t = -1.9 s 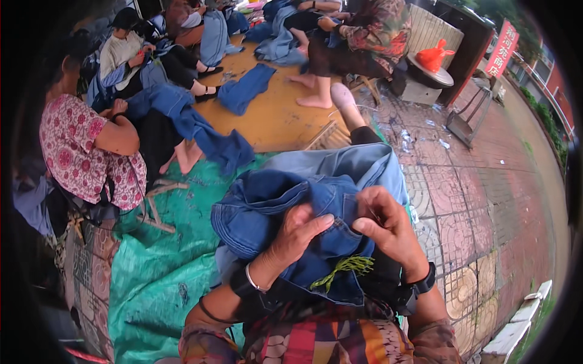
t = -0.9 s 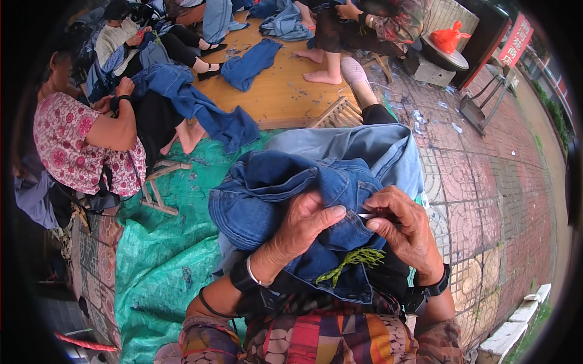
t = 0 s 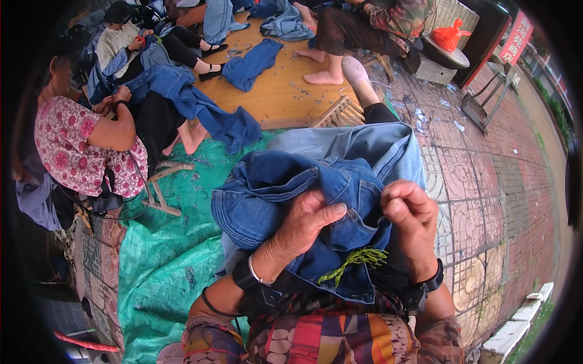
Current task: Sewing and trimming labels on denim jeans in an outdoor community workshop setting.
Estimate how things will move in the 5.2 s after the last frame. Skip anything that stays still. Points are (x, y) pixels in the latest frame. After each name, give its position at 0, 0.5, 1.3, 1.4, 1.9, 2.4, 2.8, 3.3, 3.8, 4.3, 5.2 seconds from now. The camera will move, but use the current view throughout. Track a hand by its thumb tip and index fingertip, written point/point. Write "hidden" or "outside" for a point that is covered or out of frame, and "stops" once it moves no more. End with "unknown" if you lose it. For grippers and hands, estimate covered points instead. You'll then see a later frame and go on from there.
blue denim jeans with black waistband: (310, 187) (311, 181) (311, 215) (313, 211) (316, 210) (310, 209) (311, 208) (313, 208) (318, 207) (327, 206) (325, 206)
small red thread snips: (378, 214) (392, 213) (409, 146) (400, 144) (377, 193) (346, 247) (343, 247) (395, 214) (392, 223) (403, 213) (387, 222)
left hand: (343, 208)/(354, 192) (341, 218)/(342, 184) (294, 287)/(298, 284) (301, 284)/(301, 280) (325, 254)/(326, 244) (325, 255)/(328, 246) (325, 260)/(327, 248) (308, 246)/(313, 235) (307, 244)/(311, 234) (294, 249)/(300, 236) (289, 251)/(295, 238)
right hand: (388, 205)/(388, 197) (366, 214)/(377, 215) (386, 151)/(386, 155) (379, 149)/(379, 152) (393, 261)/(388, 238) (342, 254)/(349, 237) (342, 253)/(348, 241) (402, 212)/(390, 205) (394, 233)/(383, 208) (398, 212)/(384, 209) (362, 233)/(361, 216)

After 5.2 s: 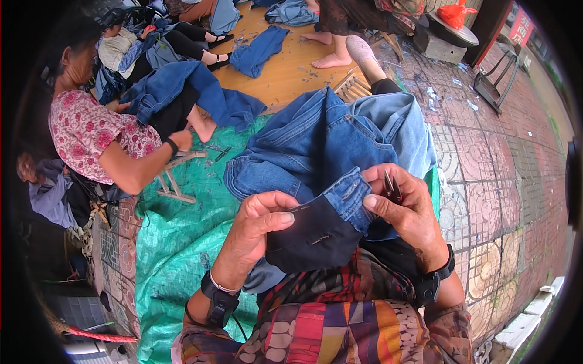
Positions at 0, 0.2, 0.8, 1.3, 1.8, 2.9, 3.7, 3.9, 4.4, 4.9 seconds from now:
blue denim jeans with black waistband: (326, 171) (337, 168) (354, 160) (362, 153) (343, 155) (339, 171) (340, 188) (343, 187) (331, 200) (329, 195)
small red thread snips: (393, 188) (402, 192) (376, 198) (378, 197) (381, 202) (476, 161) (454, 144) (454, 150) (454, 158) (453, 171)
left hand: (290, 220)/(297, 206) (292, 217)/(298, 205) (275, 217)/(281, 201) (264, 213)/(278, 199) (288, 218)/(294, 205) (327, 209)/(334, 181) (324, 153)/(341, 140) (329, 149)/(345, 136) (371, 140)/(391, 120) (340, 183)/(341, 128)
right hand: (366, 200)/(365, 183) (373, 203)/(373, 182) (358, 209)/(364, 195) (361, 209)/(369, 197) (362, 208)/(359, 197) (454, 163)/(454, 153) (441, 140)/(445, 147) (441, 145)/(440, 146) (398, 161)/(398, 124) (424, 170)/(431, 176)

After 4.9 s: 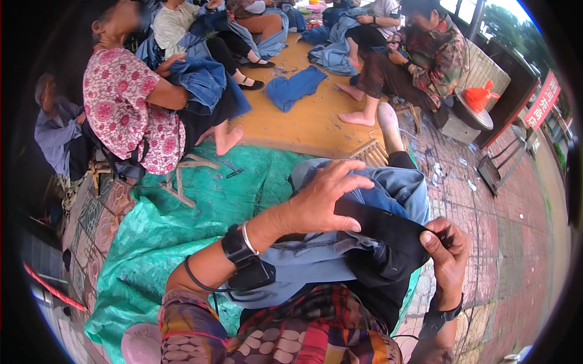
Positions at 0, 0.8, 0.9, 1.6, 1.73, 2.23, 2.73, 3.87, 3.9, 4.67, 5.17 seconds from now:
blue denim jeans with black waistband: (346, 237) (343, 243) (347, 243) (391, 237) (408, 222) (358, 240) (357, 236) (338, 235) (339, 236) (342, 231) (360, 222)
small red thread snips: (445, 237) (478, 271) (486, 273) (551, 222) (538, 218) (482, 203) (468, 194) (420, 198) (420, 198) hidden hidden
left hand: (356, 230)/(370, 187) (343, 183)/(351, 165) (347, 179)/(355, 164) (331, 129)/(339, 107) (310, 83)/(333, 58) (305, 182)/(314, 173) (300, 172)/(309, 166) (302, 174)/(307, 176) (302, 175)/(307, 177) (292, 181)/(295, 183) unknown
right hand: (423, 232)/(427, 238) (456, 264)/(460, 259) (467, 266)/(469, 259) (543, 211)/(541, 203) (555, 198)/(553, 186) (469, 199)/(467, 204) (454, 190)/(453, 193) (409, 196)/(407, 198) (409, 196)/(407, 198) (406, 205)/(403, 208) (401, 210)/(399, 214)

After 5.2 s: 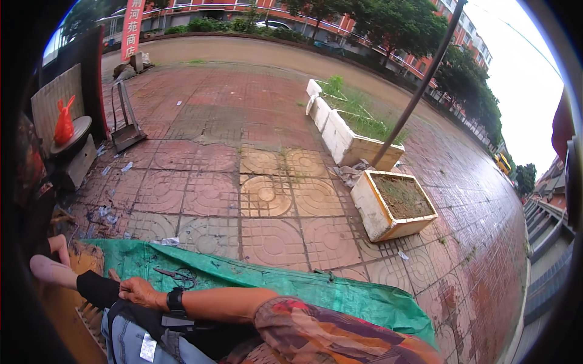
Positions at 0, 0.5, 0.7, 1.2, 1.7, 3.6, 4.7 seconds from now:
blue denim jeans with black waistband: (146, 344) outside outside outside outside outside outside
small red thread snips: hidden hidden hidden (129, 359) (126, 359) (127, 347) outside
right hand: (122, 297)/(126, 297) (92, 293)/(95, 292) (92, 344)/(87, 335) (121, 337)/(108, 326) outside (207, 279)/(204, 275) (208, 363)/(201, 358)

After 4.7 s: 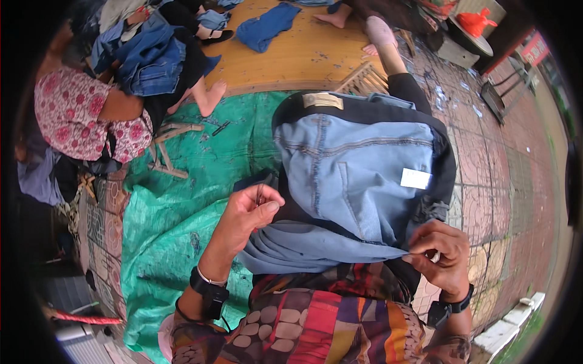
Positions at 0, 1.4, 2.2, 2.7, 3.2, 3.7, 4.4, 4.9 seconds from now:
blue denim jeans with black waistband: (351, 187) (340, 180) (337, 178) (344, 188) (351, 199) (354, 204) (347, 202) (343, 202)
small red thread snips: (259, 197) (357, 248) (391, 206) (414, 173) (400, 185) (386, 176) (376, 199) (382, 193)
left hand: (279, 206)/(282, 204) (279, 240)/(276, 219) (328, 118)/(321, 119) (323, 136)/(330, 137) (346, 178)/(334, 146) (345, 187)/(333, 153) (341, 189)/(330, 148) (333, 185)/(334, 149)
right hand: (406, 257)/(417, 252) (355, 251)/(348, 238) (376, 141)/(379, 140) (376, 168)/(378, 160) (362, 185)/(363, 177) (361, 189)/(365, 192) (361, 211)/(372, 187) (368, 199)/(376, 184)

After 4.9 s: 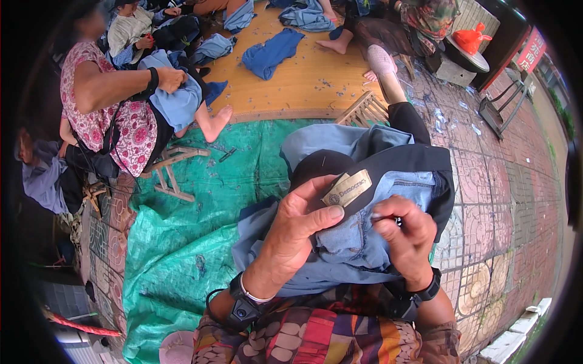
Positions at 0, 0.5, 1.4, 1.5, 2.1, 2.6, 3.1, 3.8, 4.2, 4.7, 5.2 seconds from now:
blue denim jeans with black waistband: (351, 227) (349, 228) (369, 186) (376, 190) (372, 170) (358, 184) (351, 207) (347, 220) (347, 223) (341, 216) (338, 220)
small red thread snips: (387, 218) (385, 224) (379, 223) (376, 220) (367, 198) (366, 206) (373, 196) (352, 202) (354, 204) (408, 156) (364, 174)
left hand: (343, 212)/(342, 178) (343, 207)/(343, 178) (351, 217)/(358, 208) (348, 217)/(355, 209) (342, 198)/(343, 196) (342, 205)/(343, 202) (335, 188)/(332, 188) (337, 192)/(330, 193) (337, 192)/(331, 192) (196, 216)/(195, 217) (304, 230)/(290, 201)
right hand: (375, 224)/(382, 210) (360, 223)/(366, 211) (366, 217)/(372, 218) (362, 219)/(367, 215) (355, 203)/(359, 196) (352, 214)/(356, 209) (372, 200)/(372, 184) (359, 209)/(359, 199) (360, 208)/(359, 200) (378, 175)/(385, 160) (352, 188)/(351, 168)

